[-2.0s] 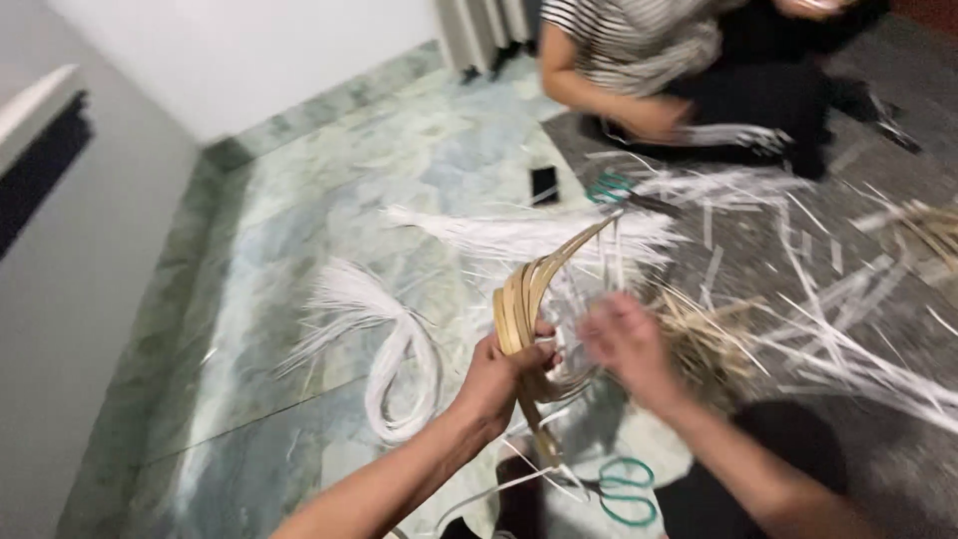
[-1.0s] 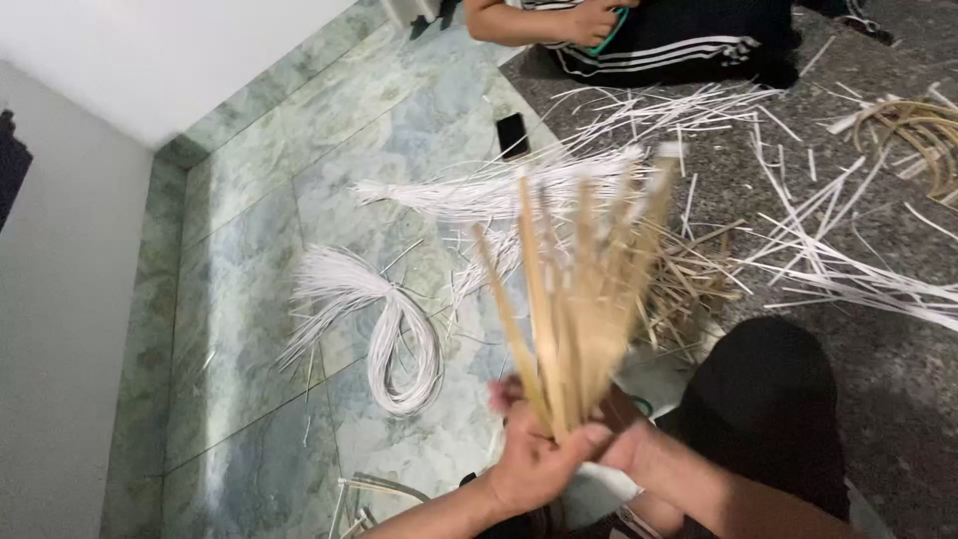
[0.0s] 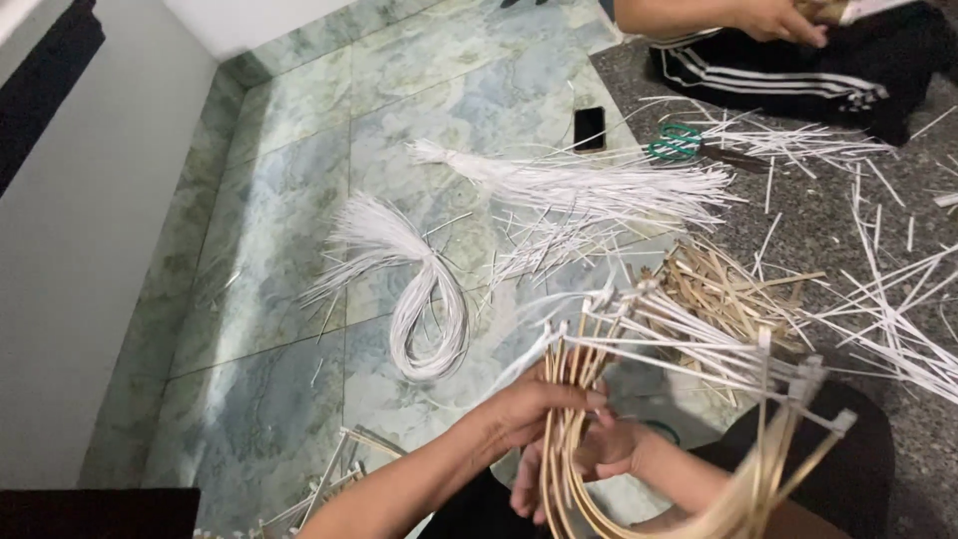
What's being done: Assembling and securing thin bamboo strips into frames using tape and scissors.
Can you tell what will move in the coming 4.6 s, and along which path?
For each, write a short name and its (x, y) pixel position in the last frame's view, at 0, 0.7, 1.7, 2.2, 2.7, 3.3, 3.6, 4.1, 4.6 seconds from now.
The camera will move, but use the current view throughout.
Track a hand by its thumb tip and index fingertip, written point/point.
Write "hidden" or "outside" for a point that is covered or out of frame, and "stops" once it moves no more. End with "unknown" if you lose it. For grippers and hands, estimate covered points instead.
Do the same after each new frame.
bundle of U-shaped bamboo frames: (644, 419) (562, 393) (573, 368) (561, 391) (585, 376) (575, 375) (575, 398) (571, 387) (574, 403)
left hand: (590, 403)/(605, 377) (557, 393)/(554, 357) (562, 397)/(571, 389) (569, 405)/(568, 396) (568, 398)/(580, 397) (536, 371)/(546, 358) (512, 354)/(517, 366) (557, 367)/(571, 361) (560, 374)/(578, 374)
right hand: (566, 450)/(537, 476) (564, 376)/(554, 356) (580, 366)/(583, 339) (573, 375)/(574, 345) (583, 367)/(589, 340) (571, 389)/(575, 354) (601, 410)/(590, 373) (592, 370)/(581, 345) (585, 378)/(581, 367)

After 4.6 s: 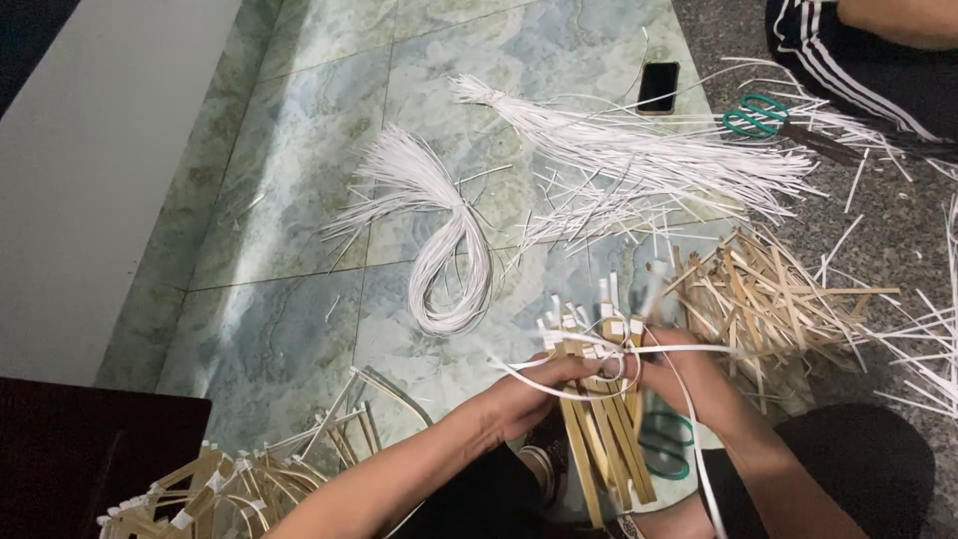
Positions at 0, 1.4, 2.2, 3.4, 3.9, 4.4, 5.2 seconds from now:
bundle of U-shaped bamboo frames: (599, 389) (538, 305) (479, 265) (507, 301) (506, 288) (518, 286) (512, 282)
green-handled scissors: (659, 442) (659, 442) (659, 442) (659, 442) (628, 457) (630, 384) (610, 342)
left hand: (588, 359)/(607, 360) (585, 353)/(584, 340) (518, 283)/(523, 285) (519, 312)/(525, 306) (523, 323)/(522, 320) (530, 335)/(532, 334) (535, 346)/(535, 333)
right hand: (614, 365)/(609, 353) (588, 344)/(624, 270) (687, 342)/(652, 316) (680, 381)/(679, 384) (648, 481)/(645, 469) (656, 400)/(596, 444) (649, 355)/(625, 412)

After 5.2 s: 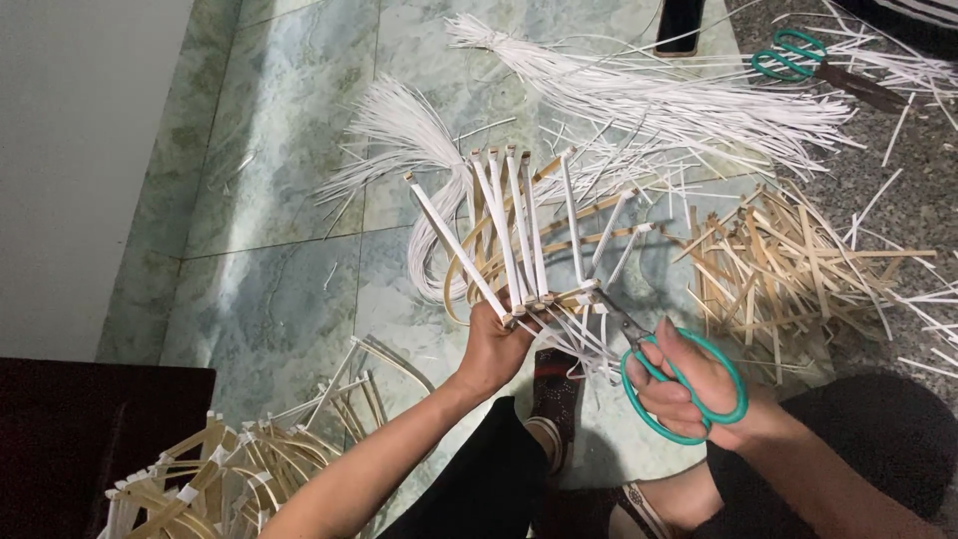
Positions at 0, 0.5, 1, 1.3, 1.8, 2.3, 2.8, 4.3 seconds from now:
bundle of U-shaped bamboo frames: (524, 247) (509, 248) (491, 238) (498, 242) (510, 246) (546, 259) (519, 265) (510, 256)
green-handled scissors: (662, 364) (640, 371) (649, 384) (642, 363) (633, 389) (625, 382) (613, 376) (627, 393)
left hand: (550, 315)/(550, 301) (548, 307)/(547, 294) (537, 295)/(537, 279) (540, 300)/(540, 284) (539, 304)/(540, 291) (560, 321)/(566, 296) (556, 319)/(559, 294) (548, 326)/(560, 293)
right hand: (673, 321)/(646, 381) (653, 325)/(605, 391) (661, 348)/(627, 408) (659, 325)/(608, 387) (650, 354)/(595, 412) (615, 367)/(593, 406) (604, 355)/(579, 394) (616, 365)/(592, 428)

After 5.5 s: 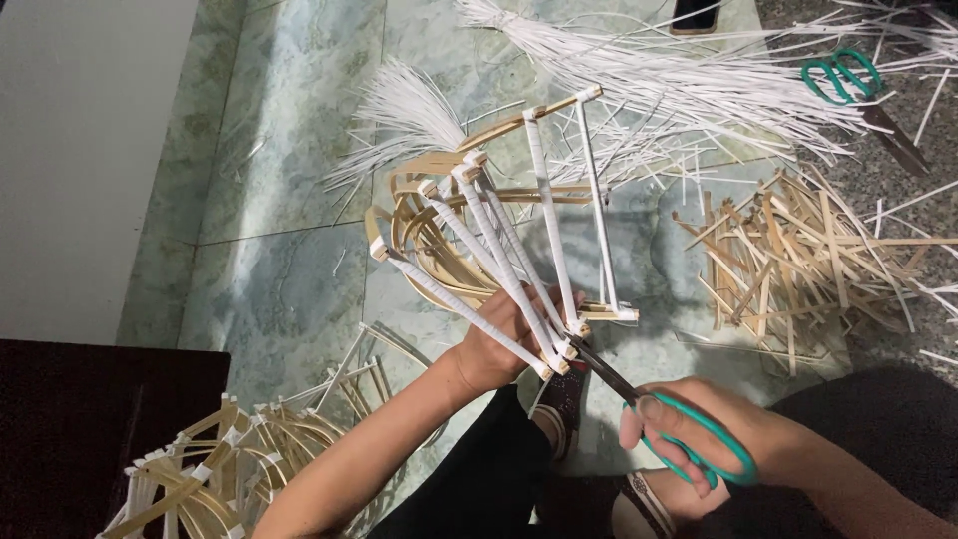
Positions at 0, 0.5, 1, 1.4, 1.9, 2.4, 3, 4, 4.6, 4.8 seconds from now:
bundle of U-shaped bamboo frames: (494, 240) (503, 248) (545, 268) (518, 256) (519, 263) (511, 259) (509, 262) (547, 305) (535, 306) (529, 284)
green-handled scissors: (656, 413) (636, 396) (626, 387) (634, 392) (615, 396) (607, 392) (597, 406) (601, 377) (790, 462) outside
left hand: (568, 344)/(579, 309) (541, 303)/(546, 280) (567, 325)/(573, 306) (555, 304)/(563, 297) (566, 315)/(574, 294) (558, 317)/(568, 292) (560, 305)/(560, 291) (585, 336)/(590, 337) (535, 276)/(534, 276) (522, 248)/(524, 245)
right hand: (642, 400)/(632, 444) (632, 376)/(604, 419) (609, 393)/(602, 400) (624, 381)/(603, 410) (603, 384)/(589, 418) (590, 383)/(582, 416) (580, 395)/(569, 428) (579, 377)/(581, 398) (767, 441)/(748, 415) (895, 465)/(881, 441)

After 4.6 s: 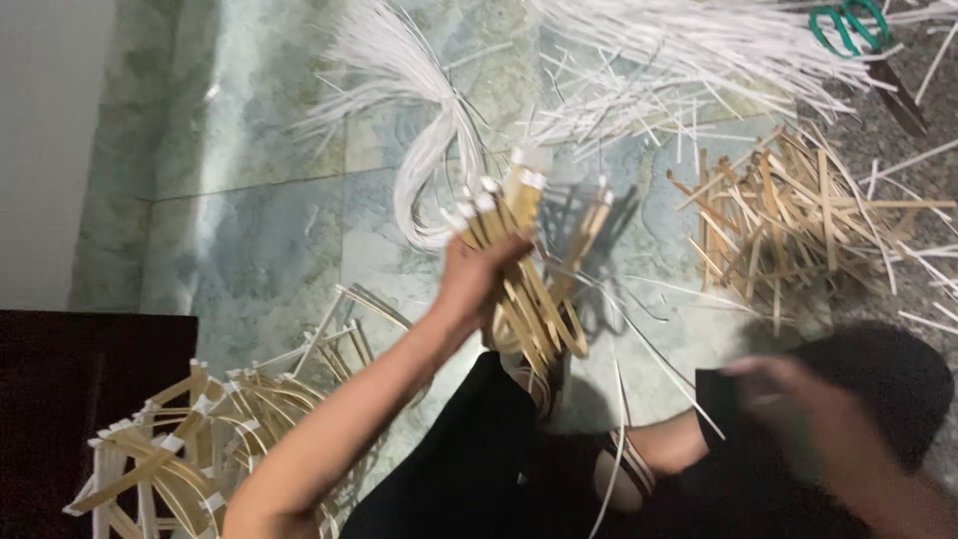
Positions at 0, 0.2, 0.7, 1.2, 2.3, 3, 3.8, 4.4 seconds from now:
bundle of U-shaped bamboo frames: (527, 269) (521, 247) (493, 230) (436, 215) (390, 202) (469, 218) (618, 262) (591, 234)
green-handled scissors: (778, 419) outside hidden hidden hidden hidden hidden hidden
white strip offcuts: (636, 314) (636, 314) (636, 314) (595, 276) (691, 112) stops
left hand: (526, 238)/(525, 238) (513, 208)/(515, 205) (496, 202)/(497, 193) (429, 184)/(431, 173) (347, 155)/(366, 155) (418, 155)/(451, 159) (607, 244)/(563, 223) (593, 238)/(591, 205)
right hand: (757, 400)/(739, 374) (878, 419)/(866, 396) (806, 378)/(828, 357) (592, 268)/(579, 245) (556, 259)/(551, 256) (615, 281)/(603, 207) (643, 210)/(605, 229) (603, 255)/(600, 213)

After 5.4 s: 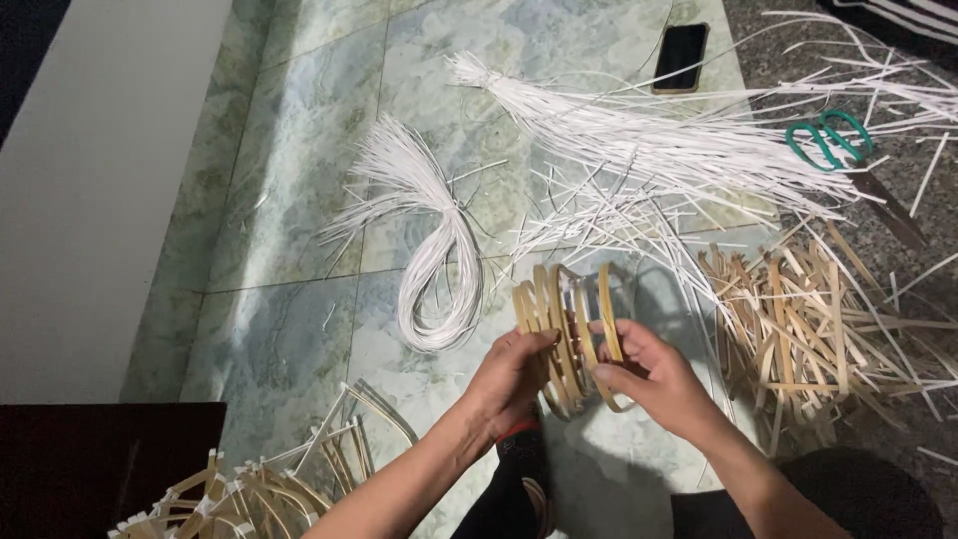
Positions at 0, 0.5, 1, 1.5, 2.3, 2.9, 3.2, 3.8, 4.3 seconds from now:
bundle of U-shaped bamboo frames: (566, 337) (572, 330) (569, 326) (620, 319) (616, 275) (581, 334) stops
left hand: (552, 337)/(564, 329) (576, 362)/(578, 340) (576, 364)/(573, 344) (567, 358)/(567, 321) (444, 263)/(452, 241) (578, 354)/(589, 327) (588, 365)/(593, 330) (581, 364)/(586, 329) (582, 380)/(586, 330)
right hand: (600, 370)/(592, 332) (596, 373)/(590, 346) (601, 377)/(597, 348) (685, 352)/(676, 327) (889, 311)/(875, 289) (612, 383)/(602, 351) (606, 389)/(609, 358) (611, 384)/(605, 348) (618, 383)/(622, 352)

